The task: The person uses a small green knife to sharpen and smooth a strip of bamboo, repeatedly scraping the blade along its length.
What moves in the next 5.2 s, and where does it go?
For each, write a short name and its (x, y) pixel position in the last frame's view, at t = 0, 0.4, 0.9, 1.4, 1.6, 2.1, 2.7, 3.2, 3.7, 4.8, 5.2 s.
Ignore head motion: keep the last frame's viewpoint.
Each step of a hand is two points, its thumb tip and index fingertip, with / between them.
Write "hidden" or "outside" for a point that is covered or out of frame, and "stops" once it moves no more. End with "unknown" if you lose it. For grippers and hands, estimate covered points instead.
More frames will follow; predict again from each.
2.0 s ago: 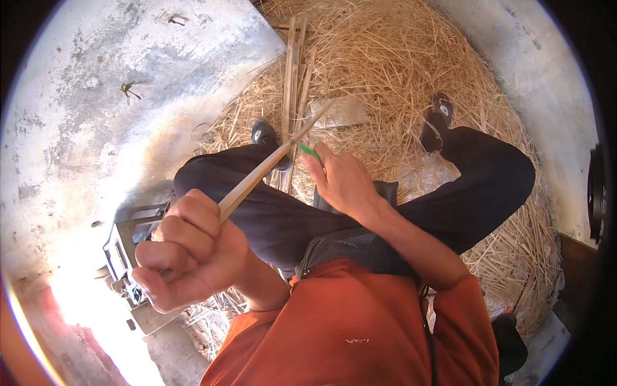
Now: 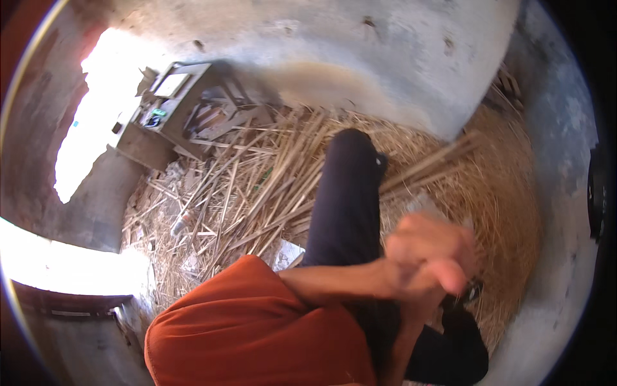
long bamboo strip: hidden hidden hidden (467, 247) (458, 232) (447, 226) (439, 232) (456, 241) (448, 235) (453, 239) (464, 251)
small green-handled knife: hidden hidden (431, 241) (437, 239) (435, 235) (427, 226) (422, 219) (436, 226) (437, 223) (404, 235) (417, 241)
left hand: (450, 297)/(448, 281) (371, 246)/(422, 251) (361, 229)/(410, 238) (359, 240)/(413, 250) (351, 238)/(408, 249) (329, 228)/(393, 242) (321, 199)/(373, 222) (336, 219)/(389, 234) (351, 174)/(373, 231) (347, 191)/(378, 236) (370, 219)/(393, 253)
right hand: (428, 253)/(418, 254) (428, 250)/(417, 254) (422, 242)/(416, 246) (434, 244)/(431, 247) (428, 244)/(428, 242) (423, 236)/(419, 237) (418, 230)/(417, 237) (430, 232)/(429, 238) (431, 231)/(431, 237) (400, 247)/(402, 252) (410, 249)/(411, 254)

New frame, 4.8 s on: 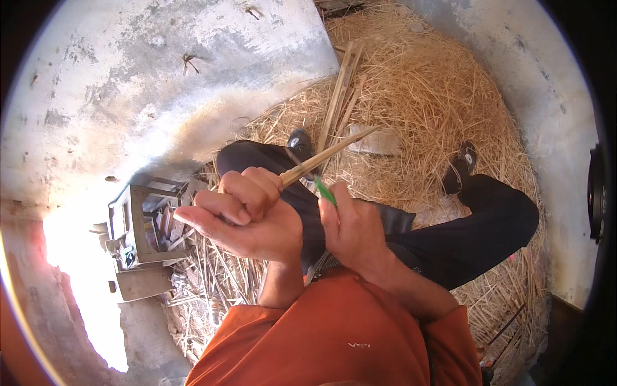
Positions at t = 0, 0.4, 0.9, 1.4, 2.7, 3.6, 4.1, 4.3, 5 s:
long bamboo strip: (318, 159) (340, 158) (335, 153) (309, 150) (320, 147) (336, 149) (333, 148) (332, 149) (343, 147)
small green-handled knife: (319, 184) (342, 177) (344, 159) (371, 148) (328, 186) (357, 158) (347, 154) (356, 149) (379, 151)
left hand: (177, 215)/(237, 220) (187, 223)/(252, 224) (178, 216)/(241, 220) (181, 219)/(242, 216) (176, 201)/(239, 224) (174, 208)/(241, 222) (166, 194)/(229, 213) (169, 198)/(234, 221) (169, 201)/(235, 214)
right hand: (323, 197)/(334, 197) (338, 189)/(349, 190) (349, 174)/(358, 176) (364, 161)/(370, 159) (333, 199)/(344, 200) (353, 173)/(363, 176) (352, 167)/(360, 169) (357, 165)/(365, 167) (374, 165)/(378, 167)

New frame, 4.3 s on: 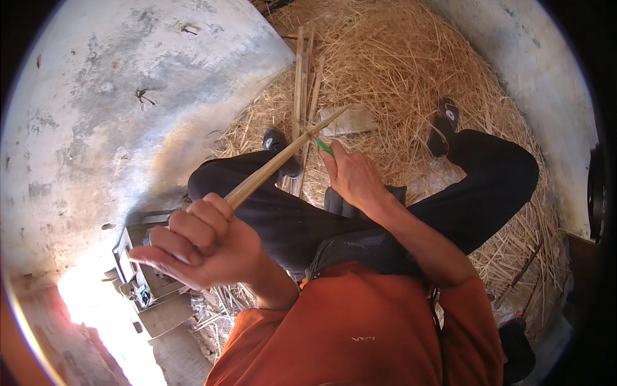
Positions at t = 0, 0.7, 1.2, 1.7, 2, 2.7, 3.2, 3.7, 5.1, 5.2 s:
long bamboo strip: (276, 163) (287, 156) (278, 157) (286, 145) (308, 130) (289, 125) (288, 105) (291, 116) (284, 101) (285, 105)
small green-handled knife: (320, 143) (349, 135) (299, 182) (292, 181) (359, 137) (320, 150) (317, 139) (309, 141) (340, 103) (312, 133)
left hand: (136, 258)/(197, 263) (135, 261)/(193, 258) (136, 263)/(206, 266) (154, 221)/(215, 237) (202, 200)/(258, 223) (188, 210)/(248, 211) (230, 176)/(257, 191) (212, 166)/(245, 190) (181, 140)/(227, 167) (180, 144)/(225, 169)
right hand: (324, 159)/(334, 159) (348, 151)/(353, 152) (307, 192)/(317, 191) (306, 188)/(322, 189) (360, 153)/(368, 159) (321, 154)/(330, 163) (314, 145)/(321, 157) (307, 147)/(320, 152) (337, 111)/(339, 125) (319, 132)/(325, 143)

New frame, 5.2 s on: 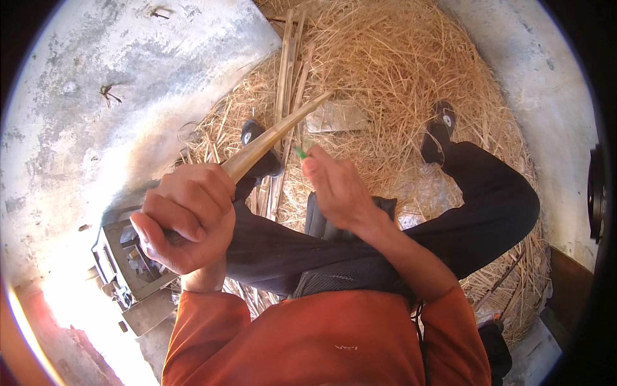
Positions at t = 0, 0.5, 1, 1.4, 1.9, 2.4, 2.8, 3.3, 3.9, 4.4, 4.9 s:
long bamboo strip: (267, 140) (275, 136) (271, 139) (277, 137) (296, 135) (269, 133) (273, 137) (294, 159) (282, 148) (269, 128) (284, 131)
small green-handled knife: (300, 152) (312, 136) (299, 132) (317, 128) (315, 125) (313, 122) (279, 154) (310, 149) (282, 148) (318, 111) (339, 140)
left hand: (128, 214)/(191, 237) (137, 235)/(204, 238) (128, 227)/(192, 233) (124, 213)/(189, 222) (131, 214)/(200, 227) (130, 200)/(193, 226) (130, 218)/(195, 232) (171, 227)/(226, 231) (150, 219)/(217, 229) (120, 197)/(190, 217) (127, 219)/(200, 227)
right hand: (309, 155)/(315, 163) (320, 145)/(325, 156) (308, 141)/(317, 149) (321, 135)/(330, 145) (352, 136)/(357, 139) (318, 134)/(319, 147) (283, 164)/(298, 165) (310, 157)/(322, 157) (288, 161)/(305, 163) (322, 122)/(324, 126) (337, 135)/(343, 146)

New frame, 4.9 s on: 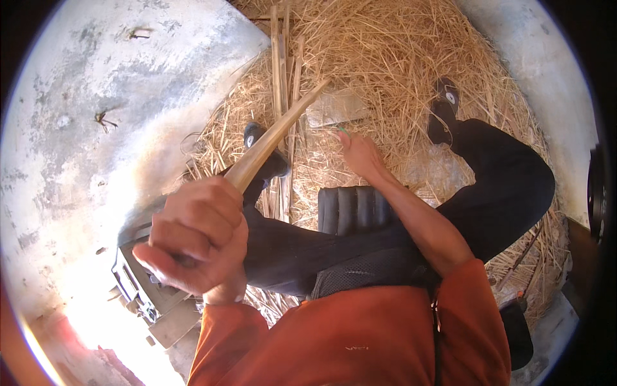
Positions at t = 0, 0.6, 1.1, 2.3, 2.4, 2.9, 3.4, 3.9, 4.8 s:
long bamboo strip: (270, 139) (263, 142) (261, 142) (251, 134) (251, 135) (242, 130) (259, 116) (248, 117) (248, 139)
small green-handled knife: (340, 131) (301, 151) (354, 121) (315, 109) (305, 111) (401, 141) (301, 98) (333, 91) (276, 171)
left hand: (124, 254)/(197, 252) (174, 264)/(211, 258) (143, 230)/(203, 243) (120, 216)/(180, 243) (121, 217)/(181, 243) (98, 205)/(148, 237) (135, 220)/(175, 235) (126, 236)/(170, 202) (132, 321)/(206, 269)
right hand: (338, 127)/(346, 138) (303, 161)/(316, 163) (359, 135)/(360, 127) (317, 119)/(328, 125) (306, 117)/(318, 123) (384, 138)/(390, 143) (305, 106)/(315, 118) (337, 98)/(342, 111) (282, 185)/(301, 186)

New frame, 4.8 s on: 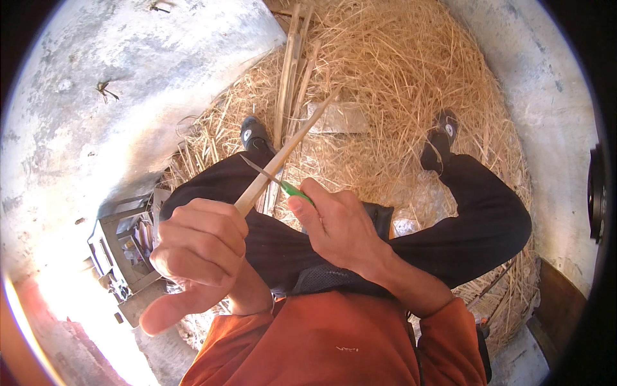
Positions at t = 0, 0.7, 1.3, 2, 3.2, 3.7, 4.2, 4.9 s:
long bamboo strip: (277, 162) (283, 150) (267, 152) (257, 156) (266, 153) (270, 150) hidden hidden
small green-handled knife: (285, 186) (351, 136) (288, 162) (299, 151) (304, 143) (315, 130) hidden hidden
left hand: (146, 326)/(222, 279) (158, 313)/(221, 268) (135, 256)/(190, 261) (139, 279)/(200, 259) (131, 283)/(184, 265) (130, 275)/(182, 261) unknown
right hand: (291, 201)/(305, 203) (351, 143)/(354, 153) (288, 184)/(299, 184) (304, 163)/(312, 173) (313, 147)/(320, 159) (320, 136)/(326, 144) (372, 118)/(373, 131) (334, 102)/(343, 118)

